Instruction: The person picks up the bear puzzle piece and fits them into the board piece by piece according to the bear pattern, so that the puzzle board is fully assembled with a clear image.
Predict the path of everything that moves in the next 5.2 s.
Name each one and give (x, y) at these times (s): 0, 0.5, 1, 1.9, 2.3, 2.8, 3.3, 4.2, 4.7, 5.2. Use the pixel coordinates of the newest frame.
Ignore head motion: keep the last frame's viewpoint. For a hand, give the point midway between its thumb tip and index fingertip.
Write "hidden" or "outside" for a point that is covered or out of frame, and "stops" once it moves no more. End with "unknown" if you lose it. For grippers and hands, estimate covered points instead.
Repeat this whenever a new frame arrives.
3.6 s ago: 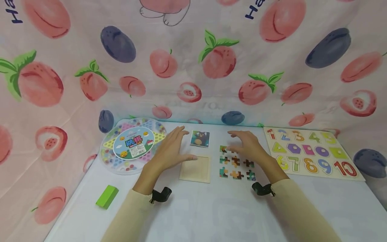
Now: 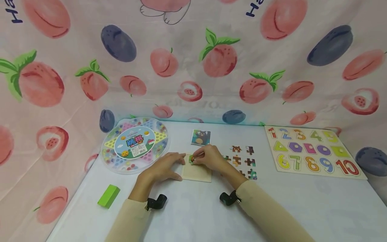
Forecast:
right hand: (193, 159) (191, 158) (191, 159) (193, 159) (198, 154) (220, 142) (238, 142) (238, 148) (239, 149) (240, 146)

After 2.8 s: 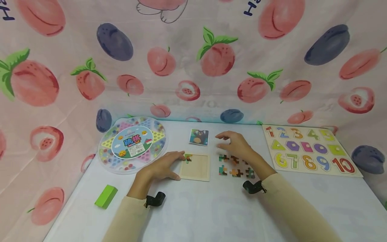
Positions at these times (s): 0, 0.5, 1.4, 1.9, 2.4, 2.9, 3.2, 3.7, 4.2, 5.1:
bear face jigsaw piece: (234, 148) (234, 148) (234, 148) (234, 148) (236, 144) (232, 139) (226, 144) (208, 154) (197, 156) (195, 158)
right hand: (218, 141) (236, 141) (236, 147) (237, 149) (238, 145) (235, 140) (228, 145) (209, 155) (198, 157) (196, 160)

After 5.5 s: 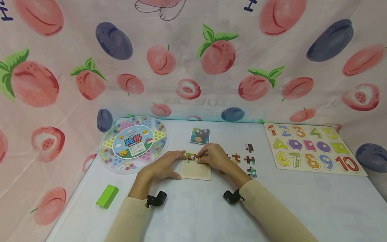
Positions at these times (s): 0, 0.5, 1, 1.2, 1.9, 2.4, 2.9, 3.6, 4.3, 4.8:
right hand: (198, 159) (197, 158) (198, 159) (199, 156) (229, 141) (248, 142) (249, 147) (249, 149) (248, 149) (244, 144)

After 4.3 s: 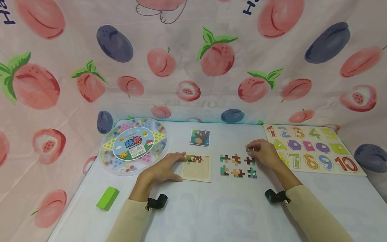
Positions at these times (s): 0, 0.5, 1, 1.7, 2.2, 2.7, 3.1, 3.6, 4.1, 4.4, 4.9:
dark brown corner jigsaw piece: (250, 149) (246, 144) (231, 149) (214, 153) (206, 156) (205, 159) stops
right hand: (248, 149) (244, 145) (230, 149) (213, 154) (205, 157) (204, 160) (204, 161) (205, 161) (204, 162) (205, 162) (214, 151)

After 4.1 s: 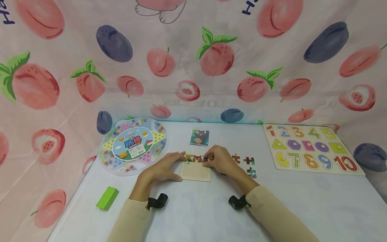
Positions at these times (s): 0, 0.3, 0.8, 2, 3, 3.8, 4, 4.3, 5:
teal edge jigsaw piece: hidden hidden hidden (224, 157) (224, 157) (214, 154) (210, 157) (204, 160) (192, 166)
right hand: (204, 162) (205, 161) (214, 151) (225, 157) (225, 157) (217, 154) (213, 156) (206, 161) (195, 165)

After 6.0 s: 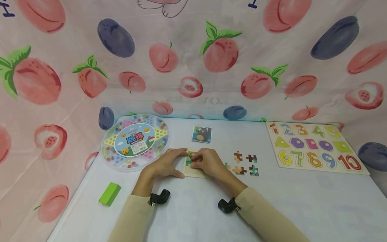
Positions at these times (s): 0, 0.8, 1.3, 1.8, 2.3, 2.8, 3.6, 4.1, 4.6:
right hand: (191, 163) (192, 163) (193, 163) (193, 163) (199, 157) (226, 149) (238, 155) stops

